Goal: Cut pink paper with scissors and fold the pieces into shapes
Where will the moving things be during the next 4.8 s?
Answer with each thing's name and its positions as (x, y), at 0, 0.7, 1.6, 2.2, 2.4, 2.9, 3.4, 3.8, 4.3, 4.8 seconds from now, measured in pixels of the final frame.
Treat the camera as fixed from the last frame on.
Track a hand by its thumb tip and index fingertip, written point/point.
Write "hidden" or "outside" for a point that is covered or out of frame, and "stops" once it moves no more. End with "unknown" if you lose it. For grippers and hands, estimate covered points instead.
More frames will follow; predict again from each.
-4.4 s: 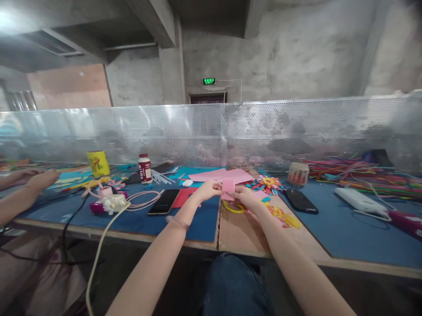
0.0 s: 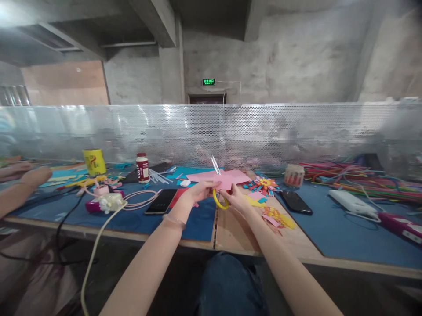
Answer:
small folded pink paper: (223, 184) (224, 186) (211, 167) stops
scissors with yellow and red handles: (220, 183) (223, 184) (230, 184) stops
left hand: (221, 183)/(223, 185) (221, 187)/(224, 187) (211, 168)/(211, 168) (212, 169)/(212, 169) stops
right hand: (220, 190)/(224, 186) (223, 197)/(228, 185) (228, 189)/(232, 188) stops

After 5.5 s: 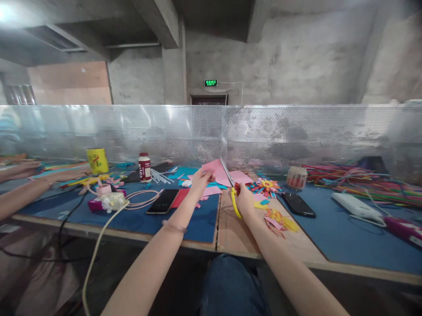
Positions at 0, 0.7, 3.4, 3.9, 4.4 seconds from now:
small folded pink paper: (213, 169) (213, 168) hidden hidden (131, 41)
right hand: (234, 191)/(235, 190) (235, 191)/(236, 191) (240, 192)/(242, 185) stops

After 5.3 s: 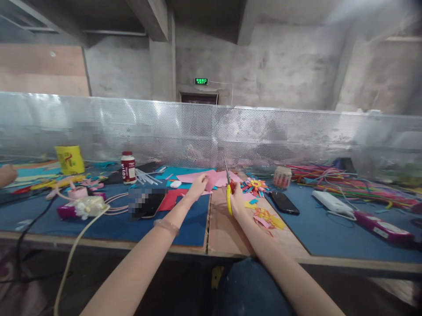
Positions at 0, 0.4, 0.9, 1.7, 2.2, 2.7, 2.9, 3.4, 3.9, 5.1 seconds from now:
small folded pink paper: (210, 180) (208, 178) (207, 176) (208, 172) (197, 172) (198, 171) (199, 171) (204, 172) (211, 175) (212, 175)
scissors with yellow and red handles: (229, 183) (222, 185) (229, 185) (227, 179) (218, 184) (218, 183) (220, 184) (231, 187) hidden (226, 191)
left hand: (209, 177)/(211, 177) (204, 176)/(205, 177) (204, 176)/(205, 175) (204, 174)/(205, 168) (197, 167)/(200, 167) (203, 174)/(200, 170) (204, 174)/(202, 170) (208, 175)/(207, 171) (215, 178)/(216, 177) (216, 178)/(217, 178)
right hand: (226, 190)/(229, 186) (221, 194)/(227, 184) (226, 192)/(232, 192) (225, 190)/(230, 190) (217, 195)/(223, 193) (220, 191)/(222, 196) stops

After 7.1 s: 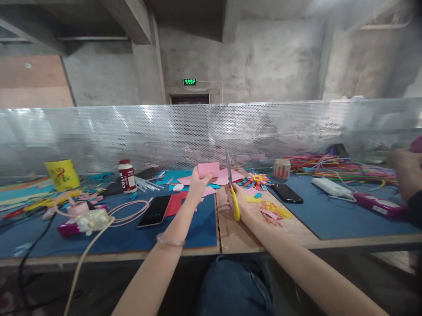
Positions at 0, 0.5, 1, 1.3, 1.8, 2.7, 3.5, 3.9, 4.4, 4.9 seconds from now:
small folded pink paper: (209, 170) (203, 166) (200, 164) (201, 163) (199, 163) stops
scissors with yellow and red handles: hidden (231, 183) (224, 186) (224, 185) (222, 186) stops
left hand: (213, 173)/(209, 167) (202, 169)/(200, 168) (200, 167)/(192, 158) (208, 170)/(205, 166) (207, 170)/(202, 168) (207, 169)/(204, 164) stops

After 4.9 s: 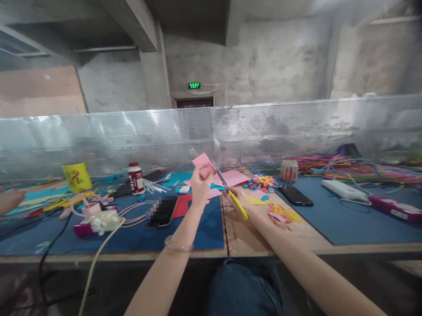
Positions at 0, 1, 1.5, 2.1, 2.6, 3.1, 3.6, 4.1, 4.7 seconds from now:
small folded pink paper: (204, 165) (206, 166) (206, 166) (206, 167) (210, 169) (212, 177) (207, 187) (213, 192) (215, 194)
scissors with yellow and red handles: (228, 189) (228, 189) (228, 189) (228, 189) (233, 186) (234, 196) (231, 184) (232, 180) (236, 180)
left hand: (213, 172)/(210, 165) (214, 173)/(212, 166) (214, 173)/(212, 167) (214, 173)/(212, 167) (211, 174)/(213, 167) (208, 177)/(206, 171) (207, 171)/(209, 178) (221, 180)/(227, 182) (220, 177)/(231, 185)
right hand: (224, 194)/(223, 197) (225, 193)/(223, 196) (225, 194)/(222, 195) (226, 193)/(224, 195) (232, 191)/(232, 195) (236, 199)/(237, 200) (235, 193)/(236, 191) (236, 191)/(234, 187) (238, 193)/(243, 187)

